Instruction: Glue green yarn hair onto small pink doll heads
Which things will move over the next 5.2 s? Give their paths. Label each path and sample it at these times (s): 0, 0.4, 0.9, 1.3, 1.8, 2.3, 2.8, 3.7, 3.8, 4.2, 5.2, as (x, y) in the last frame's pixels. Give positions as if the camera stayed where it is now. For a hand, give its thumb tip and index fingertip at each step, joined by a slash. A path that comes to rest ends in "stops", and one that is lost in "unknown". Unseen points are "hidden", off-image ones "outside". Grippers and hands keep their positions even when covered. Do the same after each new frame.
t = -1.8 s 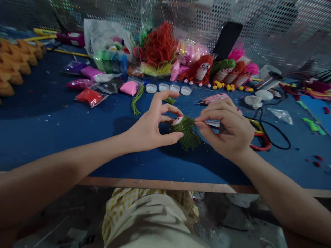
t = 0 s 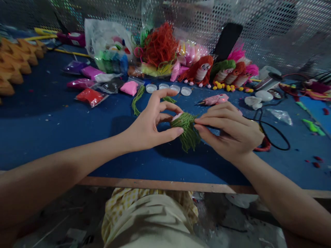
pink doll head with green yarn hair: (185, 127) (184, 127) (184, 125) (184, 126) (182, 132) (177, 133) (178, 133) (179, 133) (178, 133) (179, 132) (180, 115)
scissors with yellow and red handles: (264, 144) (264, 144) (264, 144) (264, 144) (264, 144) (264, 144) (264, 144) (264, 144) (264, 144) (264, 144) (234, 127)
left hand: (182, 134)/(181, 95) (183, 134)/(180, 95) (184, 135)/(179, 94) (182, 135)/(180, 94) (177, 139)/(186, 95) (176, 135)/(182, 97) (177, 133)/(182, 97) (178, 129)/(182, 99) (177, 129)/(181, 99) (178, 129)/(183, 101) (175, 122)/(172, 91)
right hand: (195, 124)/(192, 125) (193, 125)/(189, 127) (195, 126)/(190, 127) (195, 126)/(188, 127) (203, 122)/(197, 119) (190, 129)/(186, 131) (191, 128)/(185, 128) (196, 125)/(193, 129) (195, 125)/(195, 130) (203, 122)/(200, 129) (237, 132)/(233, 126)

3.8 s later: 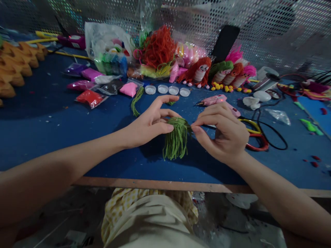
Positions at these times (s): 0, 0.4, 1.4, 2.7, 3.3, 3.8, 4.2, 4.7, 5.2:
pink doll head with green yarn hair: (177, 133) (178, 133) (178, 116) (177, 110) stops
scissors with yellow and red handles: (250, 135) (250, 135) (232, 127) (226, 127) (226, 127) (226, 127) (225, 128) (225, 128) (226, 126)
left hand: (175, 129)/(180, 100) (176, 130)/(181, 102) (174, 122)/(171, 92) (176, 127)/(171, 77) (176, 127)/(172, 80) stops
right hand: (193, 125)/(193, 130) (200, 123)/(198, 130) (235, 132)/(232, 127) (216, 140)/(236, 124) (216, 136)/(233, 122) (215, 137)/(232, 122) (215, 141)/(233, 124) (218, 134)/(232, 125) (216, 138)/(234, 122)

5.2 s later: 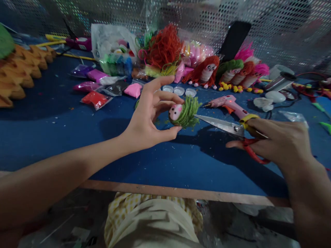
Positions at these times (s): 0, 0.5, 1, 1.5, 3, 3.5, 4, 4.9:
pink doll head with green yarn hair: (184, 112) (175, 114) (177, 127) (176, 122) (186, 117) (185, 122) (178, 124) (185, 129)
scissors with yellow and red handles: (236, 129) (224, 129) (224, 142) stops
left hand: (181, 130)/(179, 82) (167, 108)/(164, 79) (175, 122)/(176, 92) (175, 119)/(175, 92) (184, 123)/(176, 90) (182, 123)/(179, 95) (177, 119)/(178, 98) (183, 132)/(186, 98)
right hand: (225, 142)/(245, 125) (219, 140)/(237, 132) (197, 128)/(193, 120) (199, 121)/(195, 123) (205, 132)/(189, 115) (205, 123)/(200, 122) (231, 123)/(223, 143) (192, 130)/(197, 121)

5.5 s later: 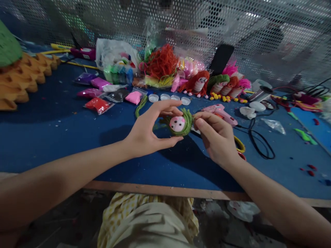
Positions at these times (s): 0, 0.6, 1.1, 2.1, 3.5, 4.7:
pink doll head with green yarn hair: (179, 123) (183, 135) (182, 138) (191, 149) (182, 131) (191, 152)
left hand: (180, 140)/(183, 105) (186, 153)/(185, 127) (189, 158)/(184, 133) (184, 156)/(192, 149) (177, 142)/(186, 116) (185, 146)/(193, 138)
right hand: (195, 121)/(192, 120) (192, 135)/(189, 137) (191, 137)/(190, 141) (200, 141)/(195, 148) (191, 127)/(185, 134) (200, 153)/(196, 155)

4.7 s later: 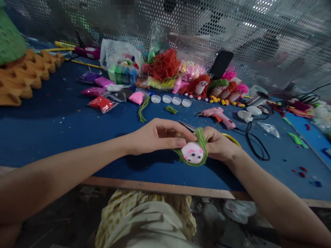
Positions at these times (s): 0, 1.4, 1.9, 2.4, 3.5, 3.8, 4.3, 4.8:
pink doll head with green yarn hair: (193, 150) (187, 123) (183, 125) (187, 130) (169, 120) (161, 117) (183, 130) (175, 121)
left hand: (188, 145)/(196, 138) (186, 147)/(189, 112) (183, 135)/(181, 107) (180, 127)/(182, 126) (169, 110)/(175, 100) (162, 105)/(173, 98) (183, 122)/(178, 110) (178, 119)/(169, 105)
right hand: (203, 152)/(198, 154) (193, 128)/(194, 129) (191, 125)/(187, 127) (189, 125)/(186, 129) (186, 135)/(182, 135) (198, 125)/(196, 157) (182, 138)/(184, 123) (186, 127)/(188, 137)

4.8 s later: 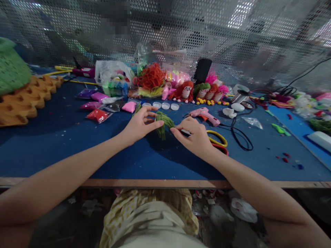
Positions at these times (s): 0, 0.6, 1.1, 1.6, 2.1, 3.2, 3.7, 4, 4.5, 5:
bundle of long green yarn strands: (138, 108) (138, 108) (138, 109) (138, 110) (166, 126) (166, 127) (147, 118) (140, 117) (138, 112) (138, 112)
single green yarn strand: hidden hidden hidden hidden hidden hidden (181, 113) (180, 116) (169, 139) (170, 127)
left hand: (165, 122)/(157, 111) (162, 132)/(159, 114) (152, 113)/(150, 110) (137, 115)/(138, 110) (170, 132)/(168, 116) (171, 131)/(166, 117) (148, 114)/(140, 98) (153, 111)/(157, 103) (165, 123)/(165, 125) (172, 131)/(170, 135)
right hand: (172, 128)/(175, 137) (169, 130)/(174, 133) (182, 117)/(180, 121) (186, 114)/(183, 125) (171, 130)/(169, 128) (169, 132)/(169, 134) (186, 118)/(187, 122) (179, 121)/(181, 125) (168, 135)/(166, 136) (173, 128)/(172, 127)

